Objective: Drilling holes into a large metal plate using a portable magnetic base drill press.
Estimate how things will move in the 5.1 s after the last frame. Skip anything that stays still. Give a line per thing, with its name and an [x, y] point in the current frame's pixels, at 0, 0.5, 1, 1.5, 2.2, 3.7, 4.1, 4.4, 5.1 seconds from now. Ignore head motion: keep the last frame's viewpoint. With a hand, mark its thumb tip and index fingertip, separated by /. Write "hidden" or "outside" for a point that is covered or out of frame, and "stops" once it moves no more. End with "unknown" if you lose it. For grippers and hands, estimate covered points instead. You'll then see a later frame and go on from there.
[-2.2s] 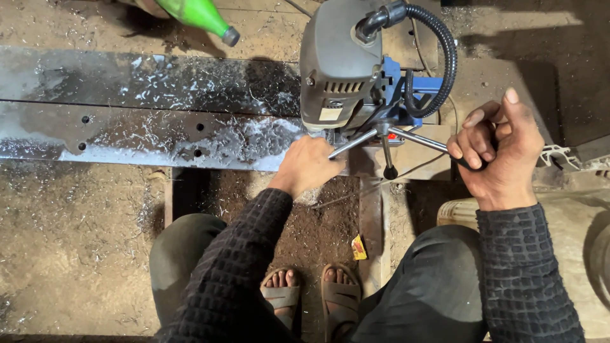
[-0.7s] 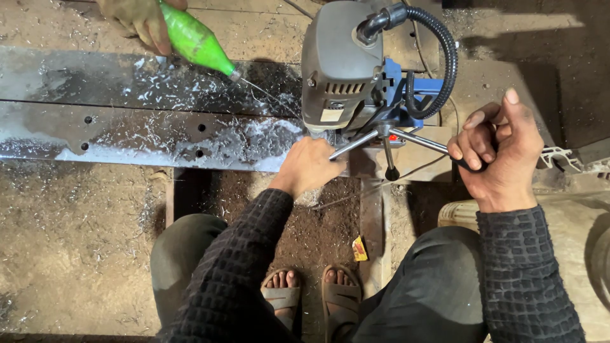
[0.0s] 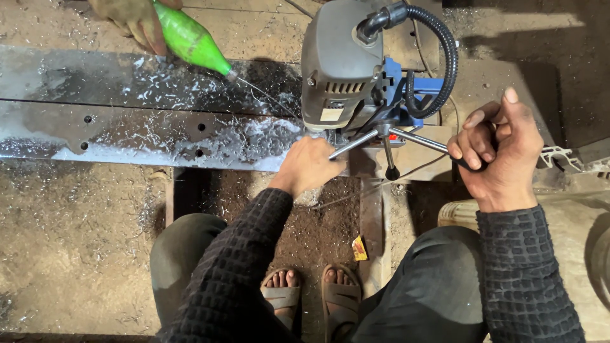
three-spoke drill feed handle: [384, 129] [384, 129] [385, 129] [384, 131] [384, 128] [406, 126] stops
left hand: [341, 164]/[328, 165] [341, 164]/[329, 164] [342, 164]/[329, 163] [341, 164]/[330, 164] [340, 161]/[331, 159] [263, 209]/[253, 207] [261, 209]/[256, 208] [266, 214]/[258, 208] [248, 209]/[254, 208]
right hand: [517, 94]/[475, 131] [515, 96]/[475, 131] [516, 95]/[476, 131] [515, 96]/[475, 132] [435, 126]/[447, 121] [428, 152]/[409, 167] [428, 153]/[407, 168] [428, 153]/[409, 163] [433, 155]/[414, 163]

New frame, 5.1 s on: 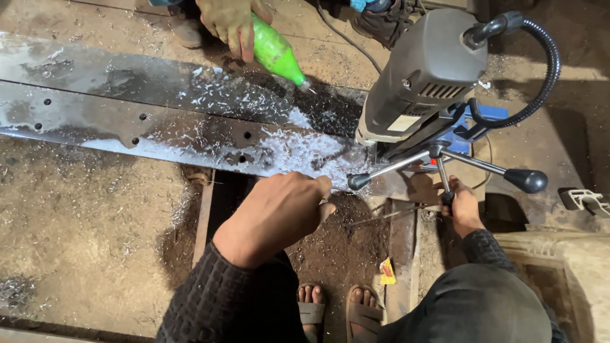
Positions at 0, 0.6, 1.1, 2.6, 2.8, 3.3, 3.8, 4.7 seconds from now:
three-spoke drill feed handle: [436, 151] [436, 149] [432, 146] [426, 151] [425, 151] [436, 153] [423, 154] [427, 149]
left hand: [308, 196]/[312, 196] [314, 201]/[314, 198] [324, 205]/[314, 199] [331, 186]/[327, 179] [354, 193]/[350, 177] [372, 194]/[357, 181] [370, 189]/[358, 189] [362, 182]/[353, 182]
right hand: [457, 180]/[438, 187] [458, 178]/[438, 187] [464, 174]/[443, 184] [515, 156]/[508, 163] [485, 165]/[493, 166] [564, 137]/[528, 170] [559, 146]/[540, 193] [552, 137]/[542, 185]

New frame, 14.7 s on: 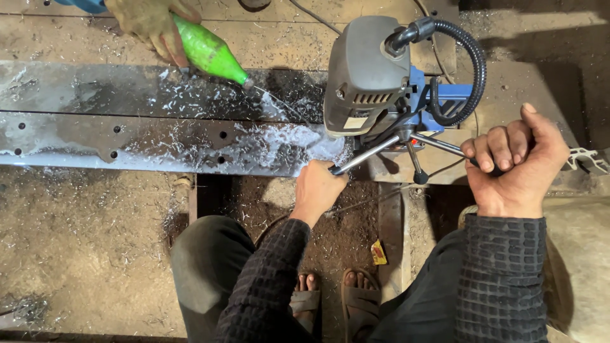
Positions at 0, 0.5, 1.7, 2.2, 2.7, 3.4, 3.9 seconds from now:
three-spoke drill feed handle: [405, 135] [406, 136] [405, 135] [401, 136] [412, 134] [420, 140] [420, 135]
left hand: [343, 177]/[337, 183] [344, 176]/[338, 181] [345, 177]/[341, 174] [345, 178]/[340, 171] [349, 177]/[342, 177] [523, 182]/[541, 168] [533, 173]/[534, 168]
right hand: [532, 109]/[526, 165] [532, 108]/[526, 160] [532, 109]/[526, 158] [499, 109]/[499, 158] [487, 137]/[490, 146] [418, 180]/[425, 172] [397, 180]/[405, 171]

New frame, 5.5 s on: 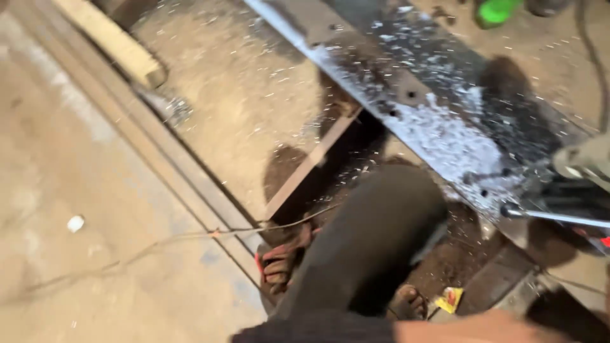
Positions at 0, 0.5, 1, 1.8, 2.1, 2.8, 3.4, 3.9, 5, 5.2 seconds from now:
dirty work glove with red cuff: [282, 264] [294, 247] [293, 250] hidden hidden [421, 170] [538, 189] [506, 180] [484, 170] [449, 149]
left hand: outside/[541, 336] [278, 253]/[270, 227] [271, 251]/[274, 237] [305, 238]/[308, 235] [308, 238]/[313, 237] [412, 172]/[405, 167] [536, 178]/[539, 169] [502, 175]/[501, 174] [477, 160]/[477, 155] [437, 148]/[439, 147]

